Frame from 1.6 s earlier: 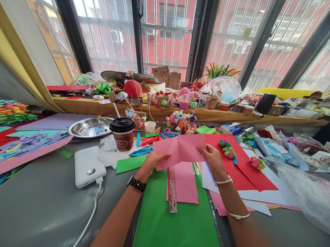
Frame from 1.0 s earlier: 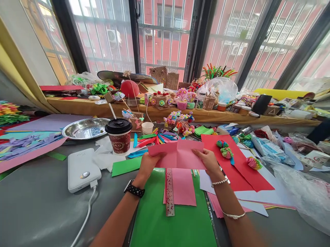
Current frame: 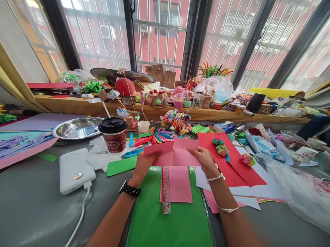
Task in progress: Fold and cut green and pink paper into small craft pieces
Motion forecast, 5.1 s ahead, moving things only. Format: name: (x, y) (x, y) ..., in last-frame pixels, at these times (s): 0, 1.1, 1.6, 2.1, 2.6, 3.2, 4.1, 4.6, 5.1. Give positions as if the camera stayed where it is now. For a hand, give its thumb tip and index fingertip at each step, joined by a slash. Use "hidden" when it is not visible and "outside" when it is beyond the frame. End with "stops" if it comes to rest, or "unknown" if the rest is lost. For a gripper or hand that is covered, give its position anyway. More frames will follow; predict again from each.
pink paper sheet: (173, 152) (172, 151) (164, 140) (177, 142) (177, 193) (182, 172) (186, 170) (185, 174) (183, 178)
left hand: (161, 152)/(159, 149) (160, 151)/(158, 149) (155, 146)/(154, 143) (162, 151)/(163, 148) (178, 162)/(180, 158) (170, 154)/(169, 158) (172, 154)/(173, 159) (173, 158)/(173, 164) (173, 159)/(172, 167)
right hand: (188, 149)/(188, 149) (188, 150)/(188, 151) (187, 150)/(180, 148) (187, 146)/(183, 147) unknown

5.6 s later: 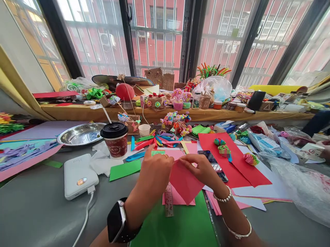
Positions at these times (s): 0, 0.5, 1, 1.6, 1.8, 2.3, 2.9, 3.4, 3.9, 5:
pink paper sheet: (185, 182) (186, 182) (187, 184) (187, 188) (186, 187) (187, 187) (174, 198) (172, 195) (172, 193) (173, 181)
left hand: (171, 161)/(171, 169) (173, 159)/(175, 163) (174, 160)/(175, 166) (173, 163)/(176, 169) (173, 163)/(176, 169) (174, 162)/(175, 168) (172, 178)/(171, 181) (171, 177)/(172, 179) (170, 184)/(161, 179) (165, 162)/(165, 154)
right hand: (182, 161)/(177, 164) (183, 159)/(178, 161) (182, 161)/(178, 165) (181, 162)/(176, 166) (181, 161)/(176, 166) (181, 163)/(176, 166) (178, 180)/(184, 183) (177, 178)/(181, 182) (180, 185)/(187, 180) (181, 175)/(191, 172)

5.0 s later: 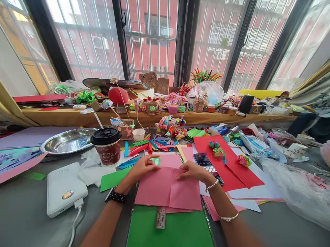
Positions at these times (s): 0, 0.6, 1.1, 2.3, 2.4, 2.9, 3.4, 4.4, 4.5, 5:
pink paper sheet: (170, 188) (170, 181) (169, 182) (171, 178) (172, 183) (170, 191) (171, 193) (170, 200) stops
left hand: (161, 167)/(161, 159) (160, 167)/(160, 167) (160, 168)/(160, 168) (161, 170)/(158, 165) (160, 168)/(157, 155) (173, 184)/(169, 182) (176, 184)/(170, 183) (170, 195)/(164, 192) stops
right hand: (177, 180)/(187, 177) (178, 174)/(190, 170) (178, 174)/(189, 170) (178, 172)/(191, 168) (177, 173)/(190, 169) (174, 179)/(187, 175) (176, 179)/(189, 175) (178, 188)/(187, 183) (178, 186)/(187, 184) (178, 186)/(183, 184)

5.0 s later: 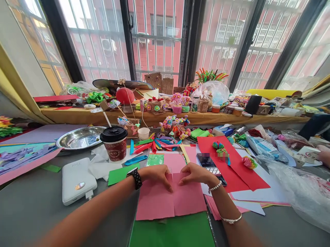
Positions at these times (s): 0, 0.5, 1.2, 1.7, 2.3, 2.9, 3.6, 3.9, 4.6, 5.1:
pink paper sheet: (173, 196) (172, 183) (171, 183) (174, 181) (184, 156) (179, 154) (173, 160) (172, 160) (178, 169) (179, 170)
left hand: (173, 192)/(167, 189) (170, 179)/(167, 181) (170, 178)/(166, 182) (168, 176)/(163, 182) (170, 150)/(170, 149) (166, 153)/(170, 158) (169, 155)/(173, 161) (171, 158)/(171, 163) (176, 165)/(175, 170) (177, 166)/(175, 172)
right hand: (181, 184)/(186, 182) (183, 167)/(185, 169) (183, 165)/(186, 169) (183, 166)/(190, 169) (188, 154)/(186, 155) (185, 154)/(182, 150) (181, 164)/(172, 153) (175, 169)/(174, 153) (180, 159)/(180, 162) (180, 159)/(181, 162)

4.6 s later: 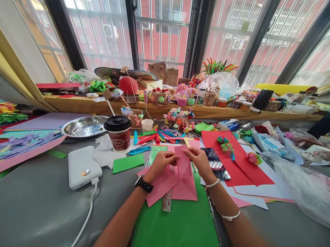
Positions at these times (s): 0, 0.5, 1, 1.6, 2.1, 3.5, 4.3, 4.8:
pink paper sheet: (183, 161) (183, 162) (184, 165) (187, 169) (182, 170) (173, 162) (176, 160) (180, 162)
left hand: (181, 157)/(179, 161) (181, 158)/(179, 163) (179, 156)/(178, 159) (180, 157)/(179, 161) (178, 154)/(178, 156) (172, 154)/(172, 156) stops
right hand: (184, 151)/(185, 154) (184, 151)/(186, 155) (183, 152)/(184, 155) (184, 153)/(183, 156) (180, 158)/(179, 161) (185, 158)/(183, 160) (189, 152)/(187, 154) (182, 155)/(181, 157)

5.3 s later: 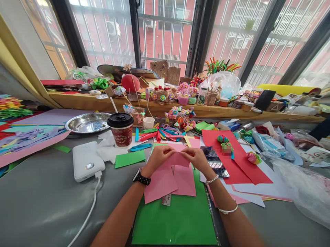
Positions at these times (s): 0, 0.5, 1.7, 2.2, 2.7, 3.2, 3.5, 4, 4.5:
pink paper sheet: (177, 159) (178, 159) (174, 151) (182, 155) (173, 151) (167, 141) (174, 148) (177, 154) (177, 152)
pink paper square: (160, 183) (160, 183) (160, 183) (160, 183) (160, 183) (159, 179) (175, 166) stops
left hand: (176, 151)/(177, 154) (177, 152)/(178, 154) (168, 148)/(169, 147) (166, 145)/(168, 145) (167, 147)/(169, 149) (160, 140)/(161, 141) (167, 144)/(169, 145) (169, 146)/(169, 145) (174, 149)/(175, 141)
right hand: (182, 153)/(180, 155) (181, 153)/(179, 154) (191, 147)/(189, 149) (185, 151)/(182, 152) (191, 147)/(189, 149) (167, 181)/(167, 157) (180, 153)/(182, 142) (186, 148)/(183, 150) (181, 151)/(181, 155)

